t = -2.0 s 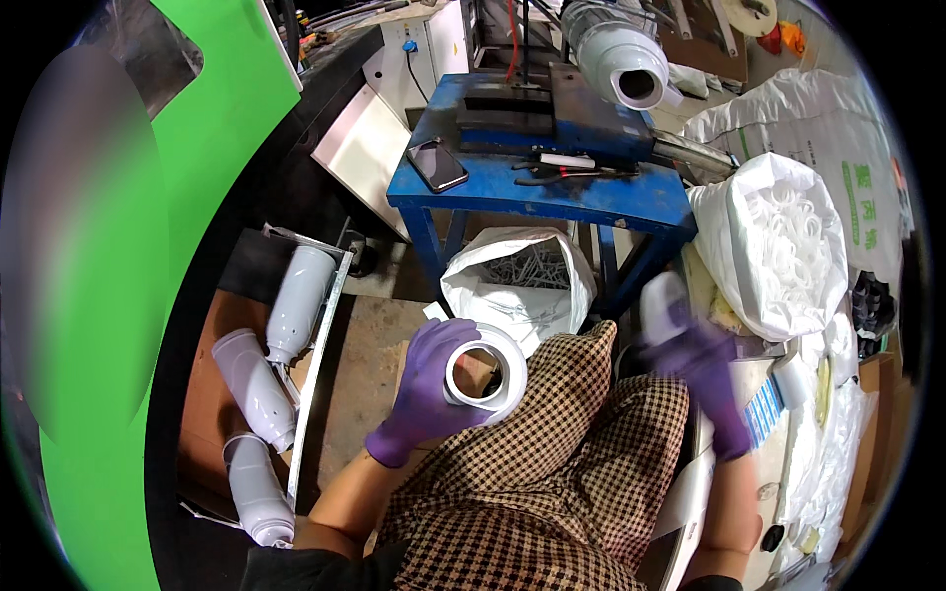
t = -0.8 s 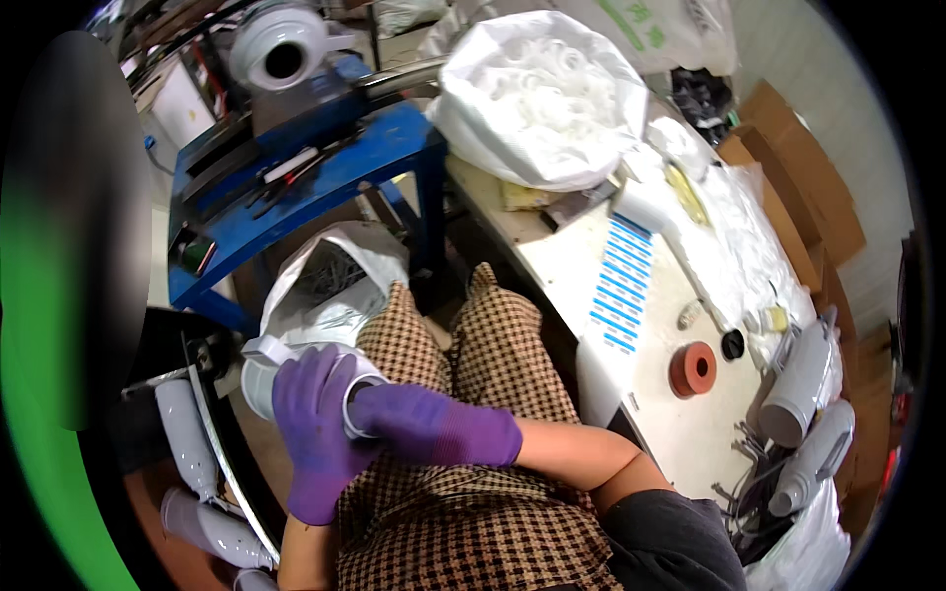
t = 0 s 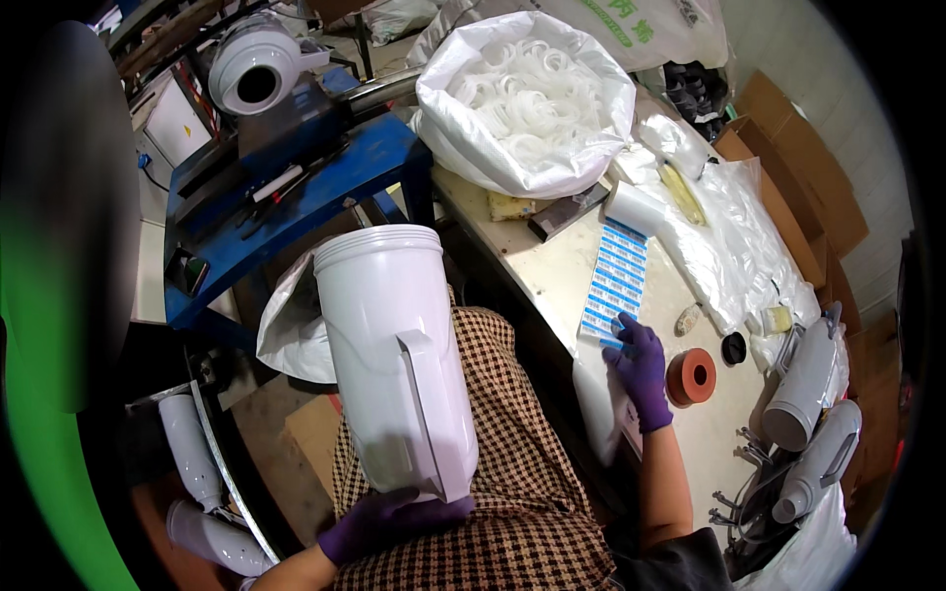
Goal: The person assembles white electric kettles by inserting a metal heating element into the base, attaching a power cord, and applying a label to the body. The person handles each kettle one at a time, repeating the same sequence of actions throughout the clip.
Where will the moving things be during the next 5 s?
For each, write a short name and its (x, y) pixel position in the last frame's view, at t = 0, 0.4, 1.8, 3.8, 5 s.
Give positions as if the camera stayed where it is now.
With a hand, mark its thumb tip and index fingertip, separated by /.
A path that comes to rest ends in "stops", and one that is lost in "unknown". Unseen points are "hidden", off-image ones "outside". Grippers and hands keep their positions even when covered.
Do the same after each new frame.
white kettle body: (395, 362) (393, 362) (144, 343) (252, 67) (252, 67)
white kettle body: (257, 66) (257, 66) (320, 146) (344, 419) (409, 410)
left hand: (410, 498)/(460, 505) (410, 481)/(453, 483) (164, 475)/(143, 451) (206, 324)/(234, 308) (310, 273)/(354, 260)
right hand: (609, 348)/(616, 329) (607, 357)/(612, 352) (398, 252)/(416, 207) (736, 444)/(750, 431) (539, 236)/(520, 210)

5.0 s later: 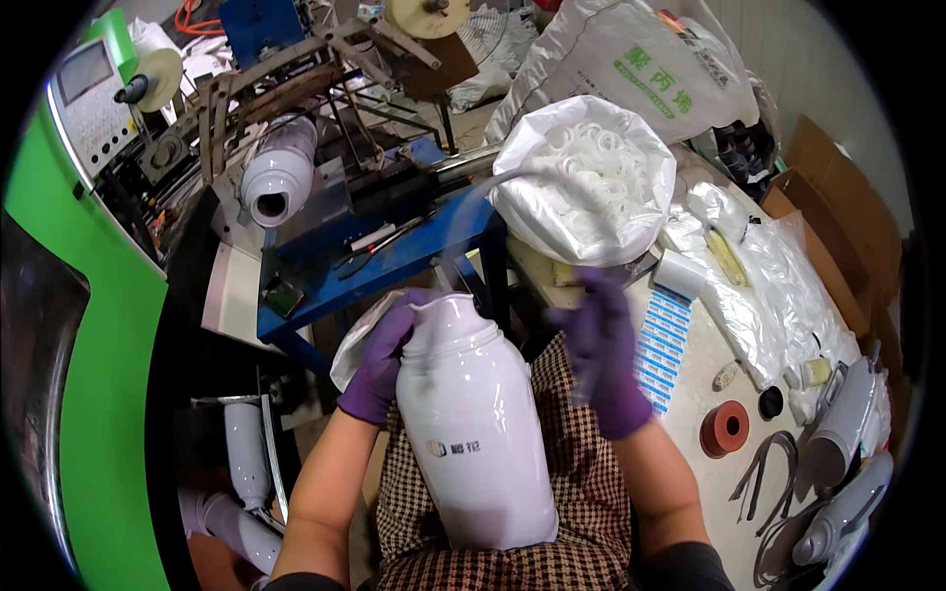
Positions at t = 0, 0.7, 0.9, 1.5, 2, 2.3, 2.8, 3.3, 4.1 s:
white kettle body: (473, 428) (470, 424) (466, 426) (471, 418) (470, 419) (478, 418) (488, 414) (477, 422) (468, 436)
gray curved handle: (525, 174) (445, 208) (407, 284) (405, 207) (379, 512) (390, 534) (460, 222) (457, 223) (506, 297)
left hand: (413, 307)/(446, 303) (357, 295)/(400, 338) (360, 294)/(394, 331) (388, 289)/(402, 318) (414, 293)/(420, 314) (444, 295)/(511, 299) (460, 287)/(451, 253) (399, 298)/(429, 312) (403, 390)/(408, 384)
right hand: (589, 294)/(575, 274) (521, 270)/(512, 278) (483, 333)/(480, 328) (486, 298)/(481, 296) (493, 430)/(494, 430) (489, 453)/(481, 450) (522, 279)/(500, 283) (575, 275)/(522, 289) (536, 297)/(512, 295)

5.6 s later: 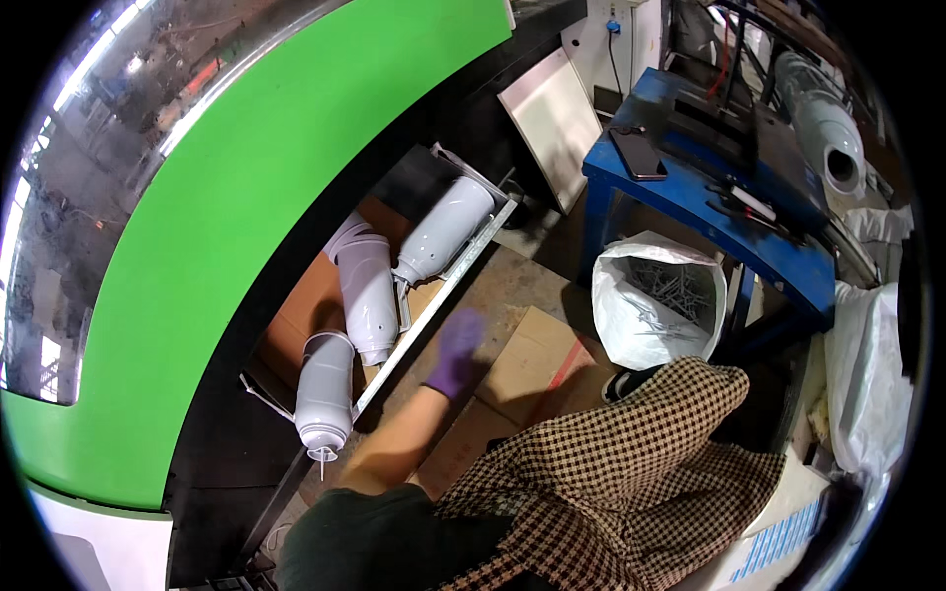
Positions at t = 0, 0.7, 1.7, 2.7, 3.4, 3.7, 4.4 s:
white kettle body: (367, 295) (344, 288) (373, 303) (373, 303) (383, 295) (386, 297) (610, 384)
left hand: (459, 323)/(466, 317) (331, 330)/(327, 327) (577, 342)/(560, 331) (360, 352)/(367, 355) (440, 287)/(412, 244) (432, 286)/(413, 255) (638, 470)/(673, 426)

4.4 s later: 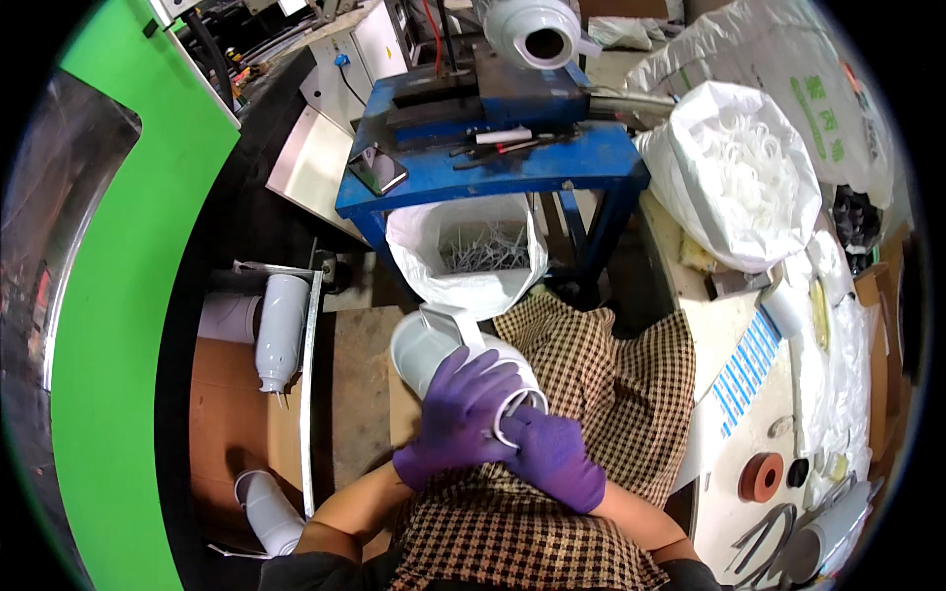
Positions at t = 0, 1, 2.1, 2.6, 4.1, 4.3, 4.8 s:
white kettle body: (458, 372) (456, 275) (468, 349) (491, 340) (563, 328) (557, 327) (495, 292)
small blue and white label: hidden hidden hidden hidden (646, 291) (610, 260) (510, 205)
left hand: (521, 428)/(516, 376) (469, 315)/(434, 263) (504, 385)/(500, 327) (532, 395)/(527, 341) (503, 415)/(545, 454) (489, 424)/(530, 457) (421, 416)/(392, 371)
right hand: (495, 452)/(496, 416) (766, 210)/(771, 205) (512, 398)/(500, 377) (504, 416)/(495, 398) (664, 284)/(660, 285) (615, 253)/(617, 259) (553, 162)/(570, 103)

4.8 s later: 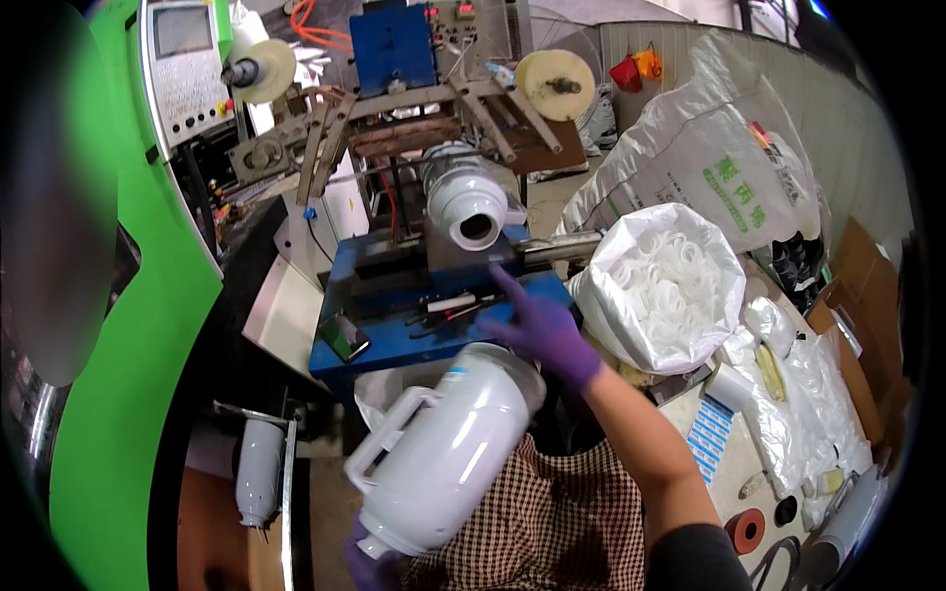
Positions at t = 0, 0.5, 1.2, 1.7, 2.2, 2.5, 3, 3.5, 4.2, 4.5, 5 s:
white kettle body: (464, 198) (591, 360) (601, 489) (505, 469) (558, 509) (556, 511) (555, 516) (550, 515) (551, 517) (547, 525) (762, 361)
white kettle body: (448, 448) (343, 320) (499, 196) (455, 238) stops
gray curved handle: (786, 544) (786, 544) (786, 544) (786, 544) (843, 468) (619, 312) (555, 326) (578, 286) (614, 331) outside hidden
left hand: (396, 547)/(368, 512) (307, 427)/(278, 401) (517, 276)/(535, 242) (503, 336)/(509, 327) (571, 400)/(582, 401) (559, 404)/(575, 398) (553, 417)/(575, 408) (552, 412)/(571, 393) (554, 407)/(588, 401) (587, 541)/(613, 518) (487, 496)/(501, 482)
right hand: (490, 331)/(502, 274) (644, 437)/(670, 413) (633, 397)/(625, 399) (752, 526)/(767, 514) (787, 525)/(803, 504) (663, 401)/(647, 386) (616, 394)/(609, 413) (620, 407)/(615, 407) (671, 412)/(623, 402) (648, 416)/(591, 399) (780, 391)/(766, 362)

